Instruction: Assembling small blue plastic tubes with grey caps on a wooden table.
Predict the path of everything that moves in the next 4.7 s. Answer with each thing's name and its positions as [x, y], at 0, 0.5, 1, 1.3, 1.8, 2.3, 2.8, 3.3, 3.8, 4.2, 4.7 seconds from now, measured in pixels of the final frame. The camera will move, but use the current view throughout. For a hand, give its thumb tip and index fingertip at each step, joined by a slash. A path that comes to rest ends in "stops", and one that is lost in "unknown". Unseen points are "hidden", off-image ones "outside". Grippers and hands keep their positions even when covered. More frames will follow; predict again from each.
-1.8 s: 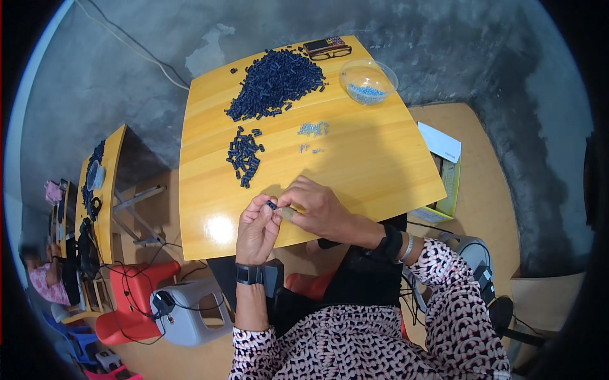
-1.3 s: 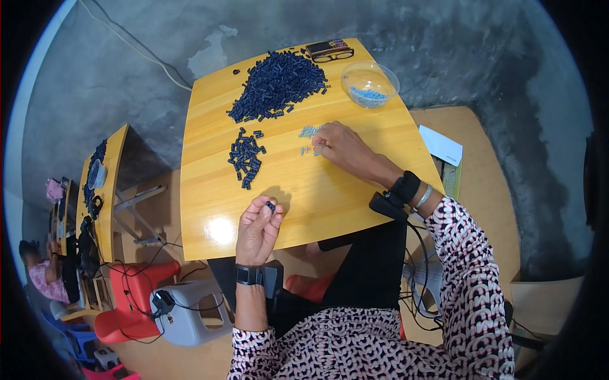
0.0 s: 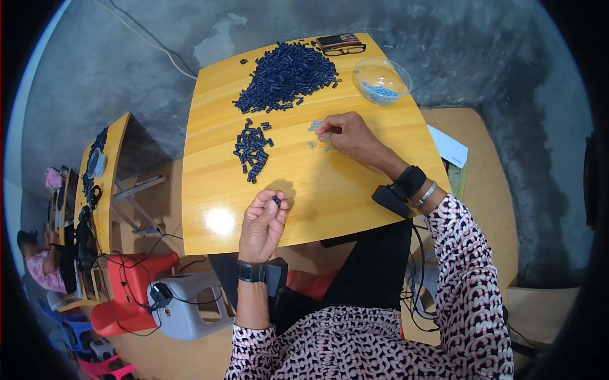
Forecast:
small grey insert: hidden [301, 160] [293, 178] [290, 192] [283, 198] [285, 200] [285, 201] hidden hidden hidden hidden
right hand: [323, 136]/[321, 135] [307, 161]/[296, 159] [299, 180]/[293, 180] [297, 192]/[290, 189] [293, 200]/[288, 194] [293, 204]/[289, 197] [293, 203]/[290, 196] [296, 201]/[295, 192] [297, 201]/[294, 190] [299, 205]/[299, 193] [298, 207]/[298, 192]

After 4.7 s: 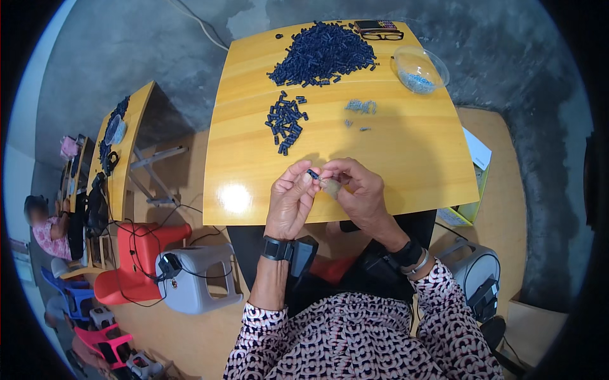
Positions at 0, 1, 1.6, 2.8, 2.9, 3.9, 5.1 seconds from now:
right hand: [325, 183]/[327, 167] [333, 182]/[334, 176] [333, 183]/[334, 177] [332, 184]/[333, 180] [332, 184]/[333, 180] [331, 183]/[333, 180] [330, 179]/[332, 176]

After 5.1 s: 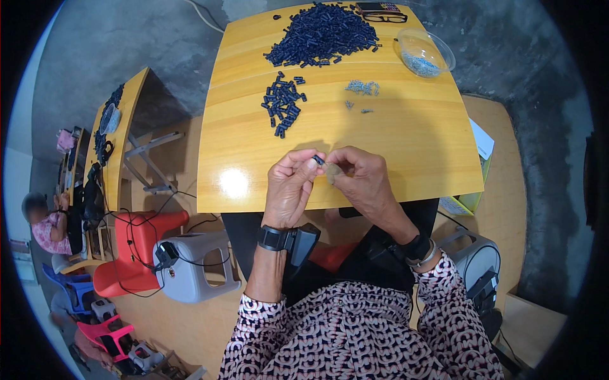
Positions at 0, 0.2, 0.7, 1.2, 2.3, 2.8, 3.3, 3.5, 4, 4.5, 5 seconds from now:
dark blue plastic tube: [319, 160] [315, 160] [313, 161] [313, 160] [313, 160] [313, 160] [305, 158] [305, 160] [314, 167] stops
dark blue plastic tube: hidden hidden hidden hidden hidden hidden hidden hidden hidden [324, 59] [315, 74]

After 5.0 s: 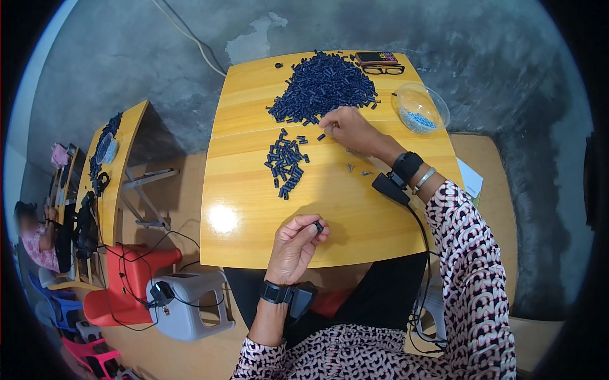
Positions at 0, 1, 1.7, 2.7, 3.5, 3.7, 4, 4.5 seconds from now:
dark blue plastic tube: [319, 226] [316, 225] [313, 214] stops
small dark blue plastic plug: hidden hidden [315, 208] [322, 218] [322, 220] [322, 219] [322, 220] [328, 217]
left hand: [313, 226]/[318, 217] [311, 228]/[316, 217] [307, 218]/[311, 205] [310, 219]/[313, 210] [312, 219]/[314, 209] [310, 220]/[314, 210] [311, 221]/[314, 211] [309, 219]/[314, 206]
right hand: [330, 126]/[325, 126] [335, 120]/[336, 121] [327, 211]/[327, 204] [331, 222]/[326, 213] [331, 223]/[325, 213] [334, 223]/[331, 213] [334, 225]/[328, 215] [335, 225]/[339, 216]

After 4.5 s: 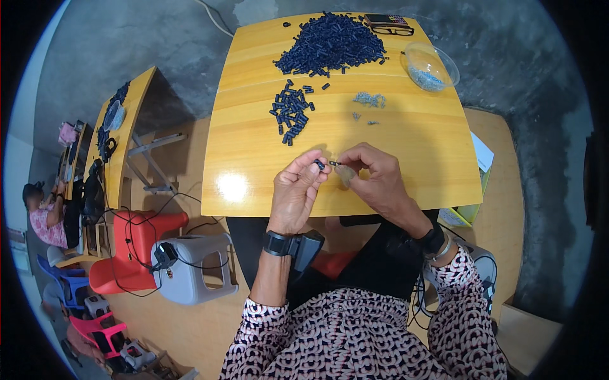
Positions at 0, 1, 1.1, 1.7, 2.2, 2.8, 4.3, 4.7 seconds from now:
small dark blue plastic plug: [334, 163] [325, 172] [325, 171] [323, 171] [323, 171] [323, 171] [326, 179] [328, 174]
right hand: [341, 172]/[345, 163] [331, 179]/[333, 170] [332, 179]/[333, 171] [335, 179]/[334, 171] [331, 176]/[332, 171] [328, 174]/[331, 169] [324, 184]/[331, 169] [327, 180]/[338, 171]

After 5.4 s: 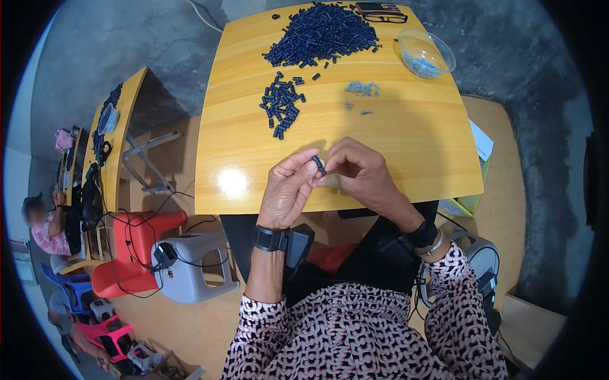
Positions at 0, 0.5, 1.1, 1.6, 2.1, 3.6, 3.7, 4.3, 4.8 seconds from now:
dark blue plastic tube: [317, 162] [320, 167] [321, 169] [320, 163] [320, 156] [329, 162] stops
left hand: [310, 165]/[316, 149] [316, 168]/[323, 149] [315, 170]/[319, 146] [315, 172]/[318, 141] [327, 181]/[320, 136] [329, 182]/[325, 144] stops
right hand: [324, 179]/[332, 167] [320, 186]/[316, 155] [317, 188]/[313, 164] [318, 177]/[319, 162] [321, 167]/[320, 147] [332, 173]/[329, 155] [332, 173]/[329, 156] [336, 168]/[329, 154] [332, 170]/[330, 154]

